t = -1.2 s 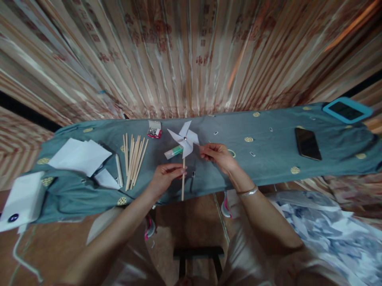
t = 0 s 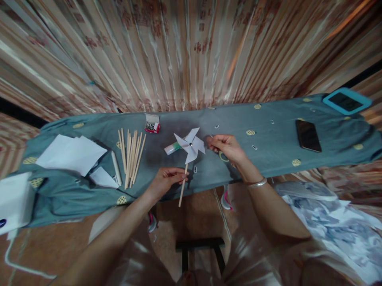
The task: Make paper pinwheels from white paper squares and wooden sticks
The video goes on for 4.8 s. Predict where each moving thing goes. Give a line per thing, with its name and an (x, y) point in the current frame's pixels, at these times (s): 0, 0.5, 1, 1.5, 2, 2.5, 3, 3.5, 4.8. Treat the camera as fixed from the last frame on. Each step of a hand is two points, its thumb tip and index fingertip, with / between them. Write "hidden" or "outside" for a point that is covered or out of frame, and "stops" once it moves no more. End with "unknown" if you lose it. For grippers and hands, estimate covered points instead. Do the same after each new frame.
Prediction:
right hand: (205, 139)/(210, 148) (203, 140)/(204, 144) (200, 144)/(205, 149) (198, 145)/(204, 152) (199, 146)/(201, 151) (193, 151)/(195, 156) (187, 154)/(190, 159) (189, 155)/(193, 160) (203, 142)/(205, 145)

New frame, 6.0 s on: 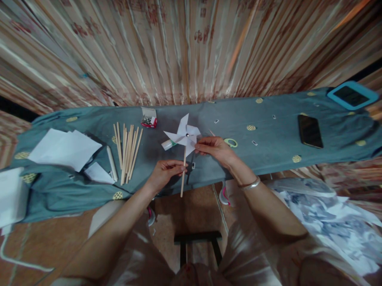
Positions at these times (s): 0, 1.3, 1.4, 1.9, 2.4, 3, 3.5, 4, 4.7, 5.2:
right hand: (193, 147)/(195, 149) (181, 155)/(186, 161) (184, 155)/(188, 162) (202, 129)/(205, 136) (194, 131)/(194, 137) (193, 133)/(193, 137) (191, 134)/(193, 137) (187, 139)/(190, 139) (185, 140)/(188, 144) (181, 141)/(184, 147)

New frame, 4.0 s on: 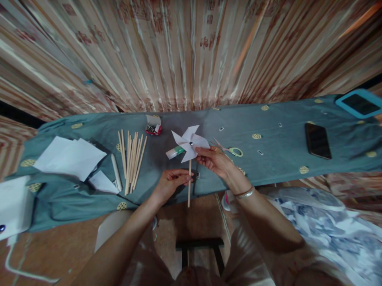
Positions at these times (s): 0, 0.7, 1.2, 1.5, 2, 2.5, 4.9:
white paper pinwheel on a wooden stick: (190, 151) (190, 151) (192, 151) (189, 151) (164, 150) (158, 153) (275, 111)
left hand: (194, 177)/(194, 175) (194, 177)/(193, 175) (194, 177)/(193, 175) (194, 178)/(193, 176) (184, 171)/(183, 167) (184, 172)/(184, 167) (186, 175)/(188, 173)
right hand: (193, 150)/(196, 150) (191, 152)/(193, 155) (187, 153)/(189, 157) (185, 160)/(189, 162) (183, 176)/(187, 178) (180, 185)/(184, 185) (277, 128)/(285, 130)

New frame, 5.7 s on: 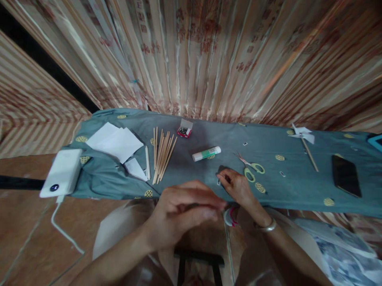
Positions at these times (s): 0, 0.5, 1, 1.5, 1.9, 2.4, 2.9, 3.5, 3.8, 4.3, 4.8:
white paper square: (124, 145) (124, 145) (124, 145) (125, 142) (130, 149) (137, 145) (200, 168) (222, 181) (221, 183) (223, 183) (228, 183)
left hand: (216, 213)/(217, 214) (193, 222)/(190, 229) (132, 151)/(128, 148) (129, 156)/(129, 153) (124, 153)/(126, 151) (132, 149)/(133, 149) (187, 168)/(190, 169) (212, 171)/(212, 175) (218, 174)/(216, 176) (215, 172)/(214, 174) (214, 172)/(211, 173)
right hand: (219, 174)/(221, 181) (218, 174)/(221, 181) (218, 175)/(221, 181) (219, 176)/(220, 182) (218, 176)/(220, 182) (218, 176)/(219, 181) (221, 173)/(218, 173) (225, 171)/(222, 167) (221, 171)/(219, 172) (223, 170)/(221, 171) (229, 167)/(227, 169)

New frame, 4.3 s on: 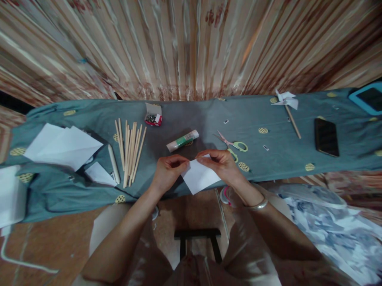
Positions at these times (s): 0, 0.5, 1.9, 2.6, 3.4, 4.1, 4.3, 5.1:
white paper square: (199, 174) (206, 173) (198, 148) (201, 164) stops
left hand: (191, 163)/(190, 165) (189, 163)/(187, 165) (184, 154)/(177, 141) (193, 172)/(200, 159) (192, 170)/(195, 156) (198, 181)/(203, 172) stops
right hand: (197, 160)/(197, 160) (203, 155)/(204, 157) (212, 158)/(215, 141) (204, 177)/(199, 168) (207, 163)/(203, 164) (204, 159)/(203, 162) stops

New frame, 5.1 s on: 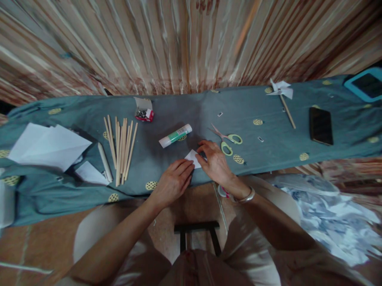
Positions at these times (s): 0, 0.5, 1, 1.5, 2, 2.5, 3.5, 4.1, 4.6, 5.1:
left hand: (191, 176)/(197, 167) (192, 175)/(196, 167) (187, 176)/(191, 168) (173, 180)/(178, 173) (179, 173)/(182, 161) (179, 166)/(187, 157) (174, 172)/(178, 170) (175, 169)/(176, 166) (185, 181)/(193, 168) (185, 180)/(192, 165)
right hand: (198, 154)/(195, 154) (195, 157)/(195, 153) (201, 163)/(201, 152) (217, 165)/(209, 156) (198, 165)/(198, 161) (196, 156)/(193, 164) (205, 166)/(200, 167) (197, 159)/(197, 163) stops

